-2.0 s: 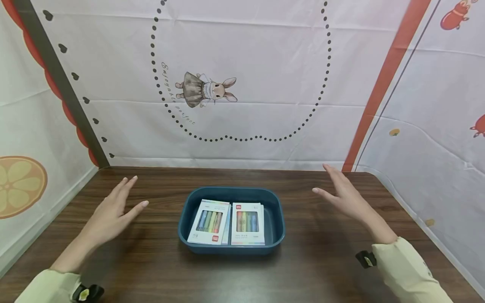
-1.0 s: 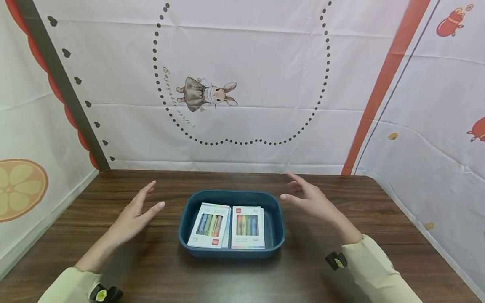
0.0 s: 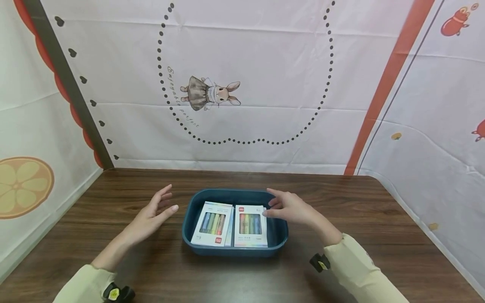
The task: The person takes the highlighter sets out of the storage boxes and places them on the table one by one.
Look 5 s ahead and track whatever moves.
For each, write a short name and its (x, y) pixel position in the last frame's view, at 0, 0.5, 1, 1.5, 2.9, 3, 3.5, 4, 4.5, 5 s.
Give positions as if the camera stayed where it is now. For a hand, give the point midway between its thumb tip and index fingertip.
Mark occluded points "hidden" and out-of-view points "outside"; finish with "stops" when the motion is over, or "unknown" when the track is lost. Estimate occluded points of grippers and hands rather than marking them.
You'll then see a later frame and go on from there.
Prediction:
white highlighter set box: (251, 226) (251, 226) (251, 226) (250, 225) (243, 225) (243, 225) (243, 224) (241, 222) stops
left hand: (170, 196) (175, 199) (180, 201) (187, 203) (195, 207) unknown
right hand: (262, 201) (257, 209) (252, 215) (251, 217) (246, 217) (246, 217) (246, 216) (250, 211) (247, 215) (245, 216)

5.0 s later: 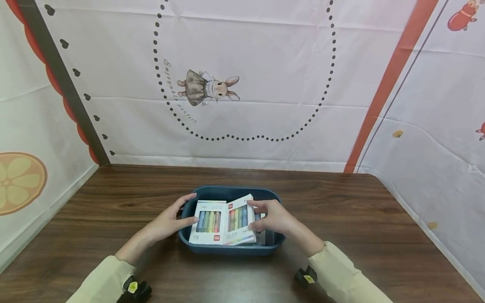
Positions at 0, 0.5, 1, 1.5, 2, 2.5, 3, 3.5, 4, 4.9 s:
white highlighter set box: (239, 219) (242, 217) (244, 213) (249, 208) (258, 200) (268, 193) (276, 187) (282, 183) (289, 179) (295, 175)
right hand: (244, 215) (249, 212) (253, 209) (259, 204) (268, 198) (277, 191) (285, 185) (292, 183) (300, 180) (306, 175)

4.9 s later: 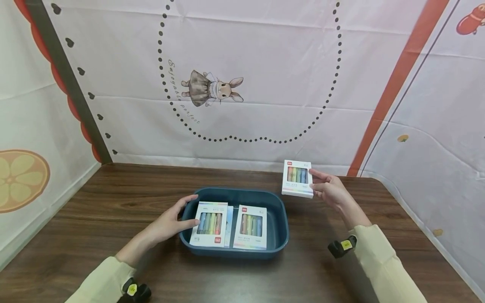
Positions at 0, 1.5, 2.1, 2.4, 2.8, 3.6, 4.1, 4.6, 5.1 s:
white highlighter set box: (298, 178) (293, 187) (292, 189) stops
right hand: (309, 178) (302, 187) (300, 188) (302, 189) (307, 188) (303, 184) (293, 182) (283, 186) (271, 195)

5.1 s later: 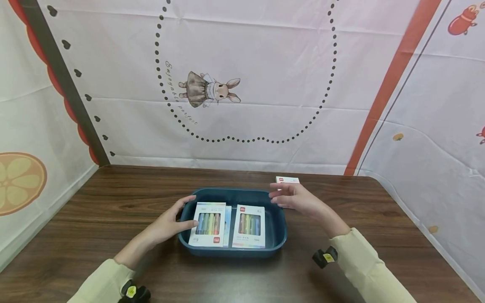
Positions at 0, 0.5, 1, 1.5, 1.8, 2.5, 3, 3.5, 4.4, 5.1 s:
white highlighter set box: (249, 226) (249, 226) (249, 226) (249, 226) (249, 226) (249, 226) (246, 226) (242, 226) (241, 224) (238, 220)
right hand: (269, 195) (261, 197) (257, 205) (253, 212) (252, 216) (250, 226) (247, 224) (243, 224) (243, 219) (244, 216)

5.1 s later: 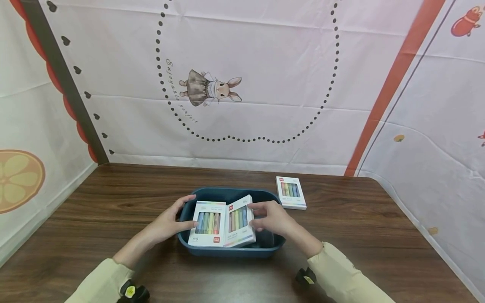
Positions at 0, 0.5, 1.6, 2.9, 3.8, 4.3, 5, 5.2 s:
white highlighter set box: (239, 221) (238, 220) (241, 215) (255, 207) (273, 203) (282, 201) (295, 198) (299, 198)
right hand: (245, 216) (241, 217) (248, 213) (263, 204) (282, 200) (291, 197) (305, 195) (309, 195)

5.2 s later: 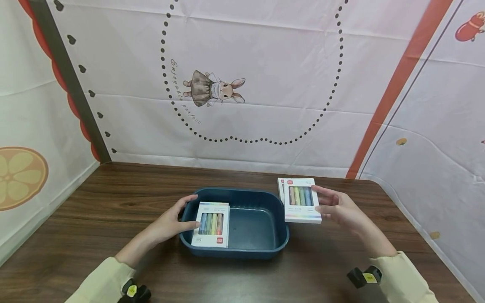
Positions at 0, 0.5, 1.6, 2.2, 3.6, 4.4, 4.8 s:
white highlighter set box: (302, 199) (311, 198) (326, 203) (326, 207) (324, 211) stops
right hand: (311, 197) (321, 195) (336, 202) (335, 207) (334, 210) stops

